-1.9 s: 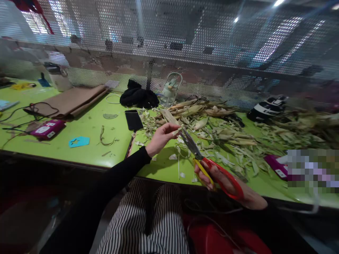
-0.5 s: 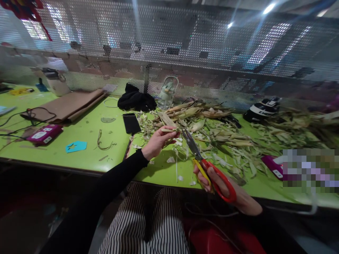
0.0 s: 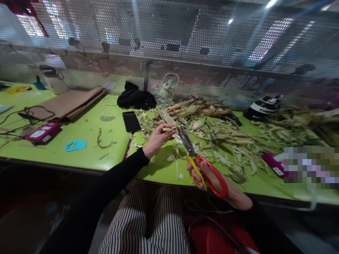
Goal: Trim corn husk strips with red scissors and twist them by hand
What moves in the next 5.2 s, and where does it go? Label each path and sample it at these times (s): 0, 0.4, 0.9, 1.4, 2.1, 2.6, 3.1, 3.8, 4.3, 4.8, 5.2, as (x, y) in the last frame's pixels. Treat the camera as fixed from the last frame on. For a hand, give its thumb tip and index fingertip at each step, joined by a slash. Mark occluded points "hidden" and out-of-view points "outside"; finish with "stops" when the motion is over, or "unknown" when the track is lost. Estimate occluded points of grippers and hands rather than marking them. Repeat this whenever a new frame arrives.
red and yellow handled scissors: (194, 155) (194, 156) (194, 156) (195, 158) (194, 161) (194, 161) (195, 161) (196, 164) (203, 158) (204, 149) (208, 150)
small twisted corn husk piece: (171, 128) (172, 129) (173, 129) (174, 130) (173, 130) (174, 131) (173, 131) (173, 133) (170, 129) (173, 131) (177, 134)
left hand: (178, 130)/(173, 128) (177, 130)/(173, 129) (178, 131)/(173, 129) (179, 131)/(173, 130) (178, 132)/(174, 129) (177, 131)/(175, 129) (180, 134)/(176, 131) (178, 134)/(176, 131) (176, 129)/(172, 129) (180, 133)/(175, 132) (182, 136)/(176, 135)
right hand: (198, 159)/(189, 169) (197, 158)/(190, 170) (196, 158)/(191, 171) (199, 159)/(192, 173) (198, 165)/(190, 176) (199, 165)/(192, 177) (199, 165)/(195, 179) (197, 164)/(198, 181) (193, 162)/(206, 167) (204, 141)/(199, 137) (181, 135)/(179, 133)

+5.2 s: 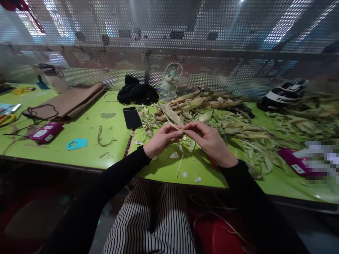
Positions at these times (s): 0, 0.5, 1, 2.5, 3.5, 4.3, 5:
red and yellow handled scissors: (216, 148) (225, 151) (225, 151) (225, 151) (211, 145) (204, 146) (202, 146)
small twisted corn husk piece: (181, 130) (182, 131) (182, 131) (182, 136) (177, 129) (168, 123) (173, 125)
left hand: (186, 132)/(179, 131) (185, 130)/(179, 133) (185, 131)/(178, 133) (183, 140)/(180, 136) (179, 131)/(178, 130) (173, 123)/(169, 121) (177, 127)/(173, 124)
right hand: (184, 131)/(183, 129) (184, 133)/(187, 129) (182, 133)/(185, 131) (182, 137)/(185, 136) (216, 156)/(222, 157) (208, 154)/(201, 160) (207, 150)/(202, 160)

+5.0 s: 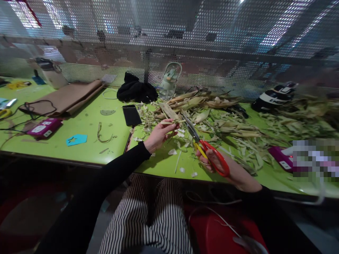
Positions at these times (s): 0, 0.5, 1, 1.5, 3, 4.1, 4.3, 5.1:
red and yellow handled scissors: (200, 142) (205, 149) (195, 154) (194, 154) (191, 151) (201, 147) stops
left hand: (176, 124)/(172, 122) (179, 125)/(174, 121) (179, 125)/(174, 122) (182, 127)/(177, 125) (179, 125)/(173, 123) stops
right hand: (204, 146)/(199, 156) (210, 155)/(199, 162) (203, 163)/(189, 168) (205, 165)/(190, 170) (196, 158)/(188, 165) (207, 152)/(195, 160) (207, 151)/(197, 160) (205, 149)/(195, 160)

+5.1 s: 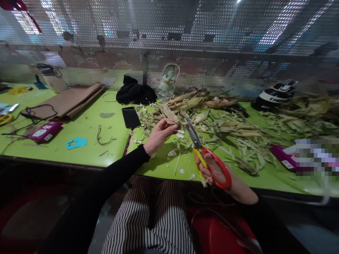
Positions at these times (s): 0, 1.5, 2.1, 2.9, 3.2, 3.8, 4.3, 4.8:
red and yellow handled scissors: (200, 147) (200, 158) (208, 150) (217, 142) stops
small twisted corn husk piece: (174, 123) (171, 121) (174, 125) (176, 130) (178, 129) (180, 131) (179, 131) (177, 133)
left hand: (178, 125)/(173, 123) (176, 122)/(171, 121) (177, 126)/(172, 123) (176, 126)/(171, 128) (177, 129)/(176, 128) (179, 130)/(177, 132) (180, 132)/(176, 132) (178, 136)/(175, 136)
right hand: (204, 150)/(195, 161) (201, 164)/(195, 169) (209, 137)/(207, 137) (174, 134)/(175, 137) (179, 130)/(179, 128) (180, 131)/(182, 132) (179, 132)/(180, 132) (176, 135)/(179, 135)

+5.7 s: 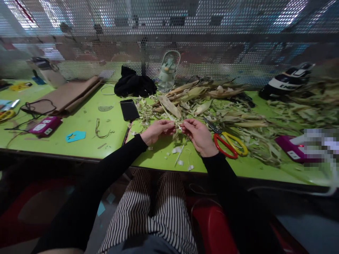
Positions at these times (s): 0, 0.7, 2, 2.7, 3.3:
left hand: (175, 125)/(174, 124) (180, 127)/(177, 130) (179, 122)/(179, 126) (180, 121)/(181, 122) (184, 124)/(180, 126)
right hand: (182, 121)/(184, 122) (182, 120)/(184, 122) (184, 120)/(184, 121) (179, 124)/(178, 124) (179, 128)/(176, 129)

